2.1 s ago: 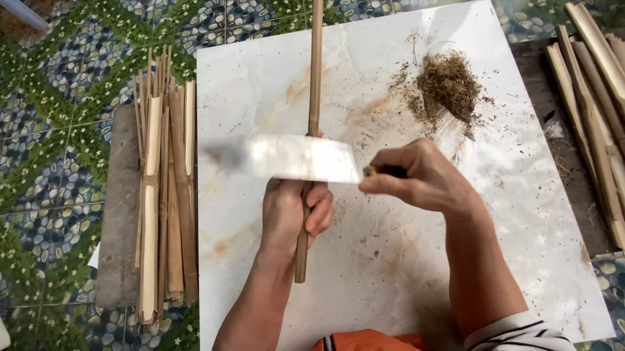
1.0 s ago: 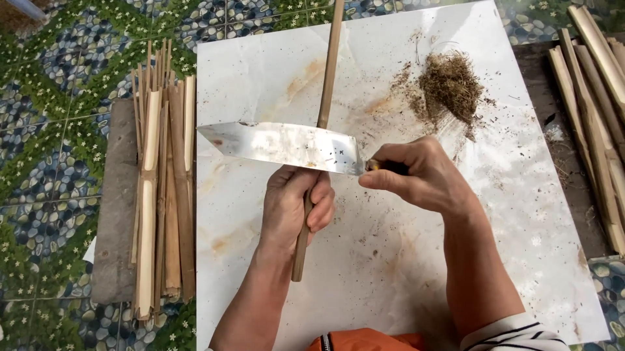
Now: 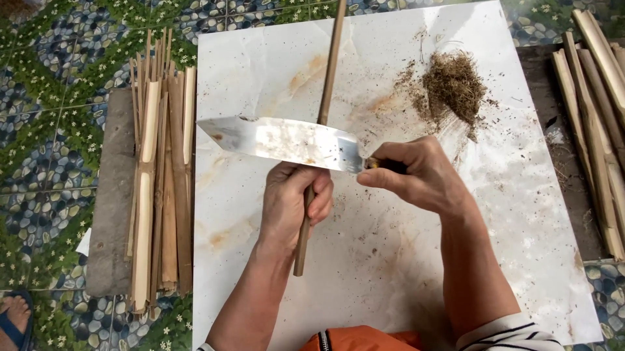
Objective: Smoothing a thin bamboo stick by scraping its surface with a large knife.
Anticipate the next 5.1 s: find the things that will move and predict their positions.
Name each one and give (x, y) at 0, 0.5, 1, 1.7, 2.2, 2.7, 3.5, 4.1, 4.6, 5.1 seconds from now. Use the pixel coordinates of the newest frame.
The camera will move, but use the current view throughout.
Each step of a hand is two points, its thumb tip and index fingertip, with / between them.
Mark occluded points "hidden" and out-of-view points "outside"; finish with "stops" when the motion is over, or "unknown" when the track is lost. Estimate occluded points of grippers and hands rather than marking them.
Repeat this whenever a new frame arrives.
thin bamboo stick: (323, 117) (348, 125) (338, 121) (336, 117) (327, 126) (328, 117) (330, 122) (329, 121) (331, 114) (337, 111)
large steel knife: (314, 146) (346, 81) (333, 110) (328, 138) (323, 164) (325, 143) (327, 128) (329, 152) (327, 135) (341, 115)
left hand: (320, 161)/(317, 191) (342, 170)/(344, 137) (331, 164)/(344, 139) (331, 164)/(339, 171) (316, 163)/(334, 138) (322, 163)/(334, 166) (320, 161)/(336, 151) (318, 164)/(330, 186) (320, 161)/(337, 156) (324, 159)/(338, 131)
right hand: (356, 176)/(365, 177) (384, 142)/(396, 157) (375, 155)/(379, 159) (380, 170)/(389, 179) (372, 188)/(381, 190) (370, 175)/(378, 176) (369, 165)/(378, 170) (380, 178)/(386, 183) (372, 168)/(380, 174) (389, 158)/(388, 162)

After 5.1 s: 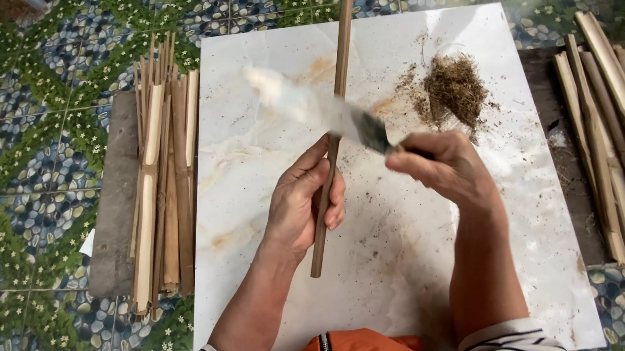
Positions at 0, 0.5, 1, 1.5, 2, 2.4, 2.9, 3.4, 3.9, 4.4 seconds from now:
thin bamboo stick: (338, 115) (324, 123) (327, 119) (329, 124) (314, 120) (322, 123) (327, 122) (330, 124) (320, 139) (295, 152)
large steel knife: (342, 119) (331, 161) (327, 138) (342, 109) (316, 145) (334, 155) (330, 155) (343, 106) (343, 124) (327, 175)
left hand: (325, 163)/(339, 135) (314, 162)/(325, 131) (316, 163)/(329, 157) (323, 166)/(337, 139) (310, 159)/(316, 169) (317, 161)/(334, 183) (318, 166)/(329, 194) (324, 160)/(339, 137) (315, 167)/(324, 136) (300, 209)/(304, 229)
right hand: (389, 162)/(389, 166) (383, 186)/(388, 188) (380, 174)/(385, 180) (387, 157)/(390, 167) (364, 175)/(370, 176) (387, 184)/(391, 192) (376, 181)/(382, 186) (383, 153)/(387, 164) (386, 172)/(388, 176) (375, 209)/(373, 210)

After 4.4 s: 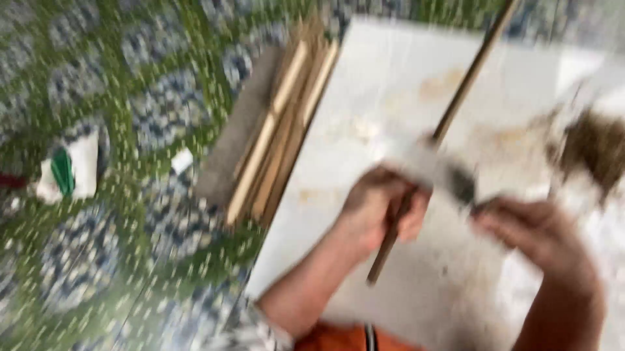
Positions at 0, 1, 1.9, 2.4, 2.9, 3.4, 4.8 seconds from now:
thin bamboo stick: (439, 135) (436, 173) (433, 181) (431, 176) (419, 185) (424, 179) (427, 169)
large steel knife: (441, 173) (444, 186) (424, 180) (413, 198) (401, 207) (413, 191) (417, 189)
left hand: (415, 189)/(419, 206) (408, 222)/(429, 196) (406, 222)/(425, 203) (403, 221)/(415, 227) (398, 222)/(399, 240) (403, 216)/(419, 219) (399, 217)/(416, 202)
right hand: (480, 222)/(476, 222) (460, 240)/(471, 264) (444, 235)/(462, 245) (445, 246)/(452, 257) (443, 254)/(455, 269) (445, 238)/(446, 254) (441, 237)/(446, 250)

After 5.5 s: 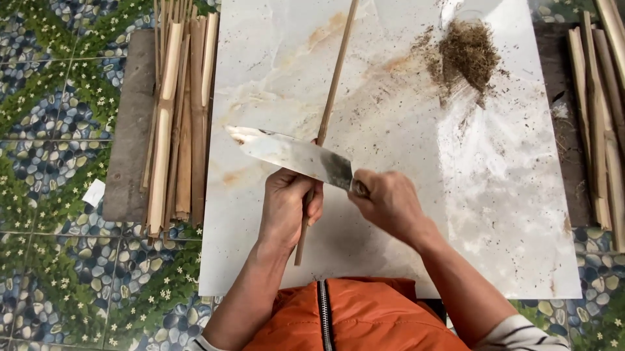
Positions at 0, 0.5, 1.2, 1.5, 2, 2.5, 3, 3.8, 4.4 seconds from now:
thin bamboo stick: (323, 129) (306, 127) (331, 141) (321, 137) (336, 143) (331, 140) (343, 148) (348, 127) (354, 127)
large steel knife: (312, 162) (299, 150) (333, 123) (314, 162) (336, 106) (332, 120) (343, 111) (349, 142) (352, 141)
left hand: (316, 173)/(325, 182) (307, 164)/(310, 178) (321, 177)/(326, 153) (319, 172)/(321, 185) (328, 181)/(333, 156) (323, 175)/(328, 151) (334, 184)/(340, 161) (319, 176)/(331, 165) (324, 176)/(334, 168)
right hand: (361, 193)/(372, 200) (348, 181)/(354, 185) (366, 171)/(377, 180) (362, 194)/(372, 202) (373, 155)/(383, 162) (370, 165)/(381, 172) (374, 159)/(385, 167) (377, 159)/(379, 196) (384, 159)/(381, 196)

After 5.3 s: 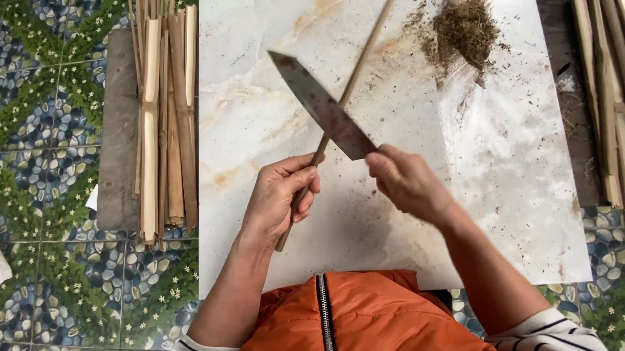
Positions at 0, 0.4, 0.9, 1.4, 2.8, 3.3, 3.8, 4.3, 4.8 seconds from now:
thin bamboo stick: (337, 117) (322, 124) (327, 120) (326, 127) (324, 126) (317, 128) (313, 124) stops
large steel knife: (339, 126) (311, 162) (316, 133) (321, 126) (309, 155) (307, 144) stops
left hand: (315, 170)/(323, 157) (314, 172)/(325, 175) (316, 168)/(326, 161) (315, 174)/(324, 157) (316, 174)/(320, 185) (313, 172)/(319, 170) (308, 168)/(314, 168) (307, 169)/(313, 153) (307, 168)/(313, 158)
right hand: (368, 156)/(370, 179) (349, 190)/(350, 174) (353, 176)/(356, 169) (358, 167)/(359, 171) (347, 179)/(353, 180) (340, 172)/(347, 173) (356, 185)/(353, 165) (350, 174)/(351, 162) (353, 177)/(356, 165)

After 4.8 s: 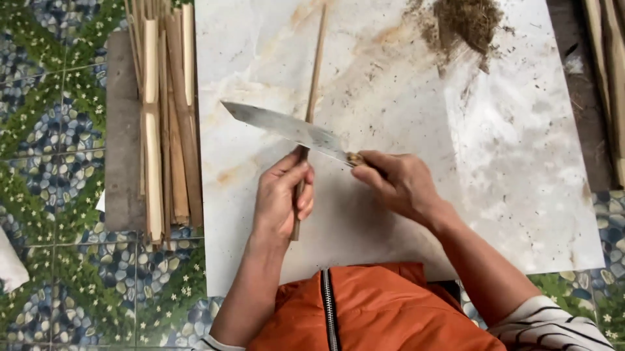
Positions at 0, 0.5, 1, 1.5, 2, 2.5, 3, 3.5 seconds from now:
thin bamboo stick: (310, 120) (311, 121) (324, 132) (321, 128) (310, 128) (309, 128) (312, 132) (324, 137)
large steel knife: (308, 137) (310, 149) (327, 113) (318, 147) (309, 143) (312, 152) (315, 143) (332, 125)
left hand: (308, 163)/(314, 153) (310, 166)/(315, 176) (318, 175)/(323, 156) (316, 174)/(327, 169) (308, 167)/(316, 175) (304, 173)/(313, 167) (306, 174)/(317, 160) (315, 182)/(325, 162)
right hand: (354, 170)/(357, 158) (354, 183)/(356, 174) (363, 160)/(365, 149) (360, 186)/(365, 175) (356, 175)/(357, 166) (355, 191)/(358, 180) (355, 177)/(359, 170) (371, 170)/(373, 161)

